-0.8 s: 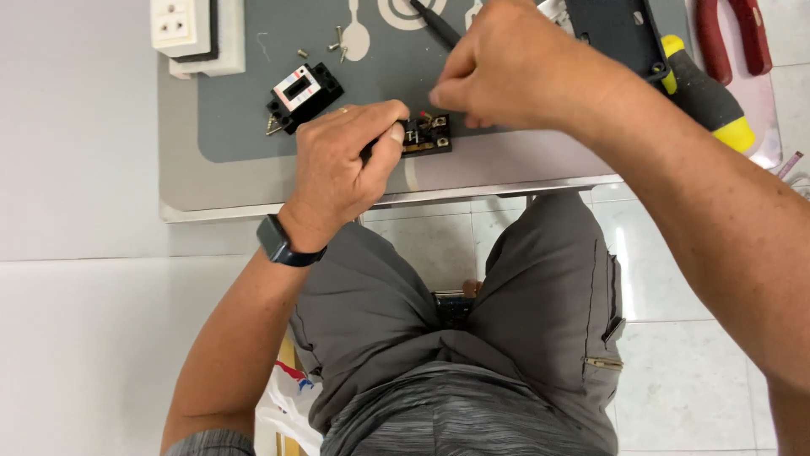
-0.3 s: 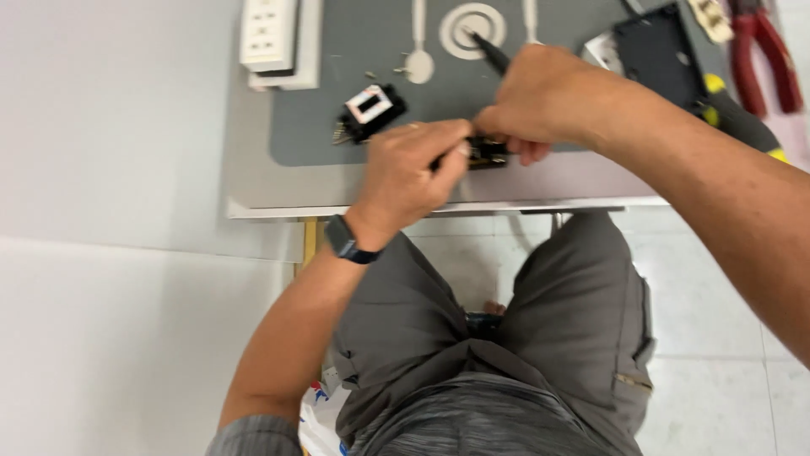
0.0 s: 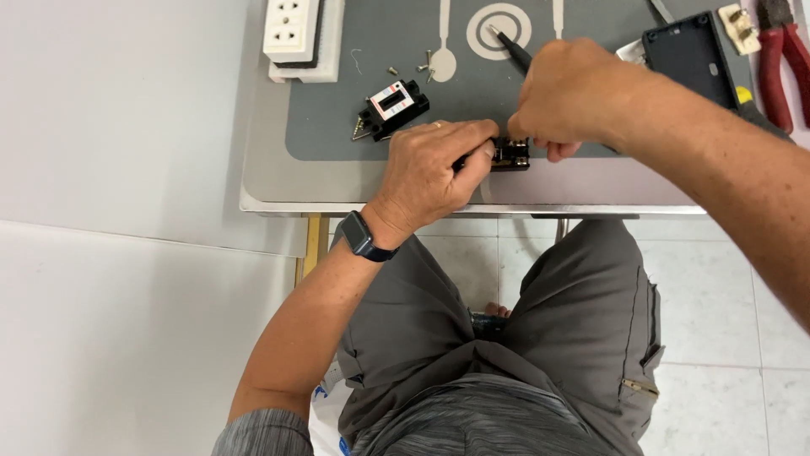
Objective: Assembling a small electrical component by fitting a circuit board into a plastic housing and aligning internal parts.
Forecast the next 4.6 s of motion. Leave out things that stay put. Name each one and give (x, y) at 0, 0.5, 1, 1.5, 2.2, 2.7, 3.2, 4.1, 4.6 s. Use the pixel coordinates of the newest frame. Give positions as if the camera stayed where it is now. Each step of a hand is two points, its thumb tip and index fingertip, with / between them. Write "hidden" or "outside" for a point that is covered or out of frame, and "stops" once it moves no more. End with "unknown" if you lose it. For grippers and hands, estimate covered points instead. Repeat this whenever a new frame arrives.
thin black precision screwdriver: hidden hidden hidden hidden (591, 126) (615, 160) (595, 161) (557, 152) (558, 148)
left hand: (480, 139)/(494, 138) (487, 138)/(499, 145) (486, 140)/(494, 151) (488, 138)/(499, 145) stops
right hand: (530, 129)/(540, 152) (516, 136)/(524, 150) (540, 131)/(522, 142) (523, 121)/(532, 145) (650, 149)/(633, 154) (616, 171)/(618, 145) (597, 158)/(594, 156) (563, 150)/(562, 153) (563, 145)/(565, 154)

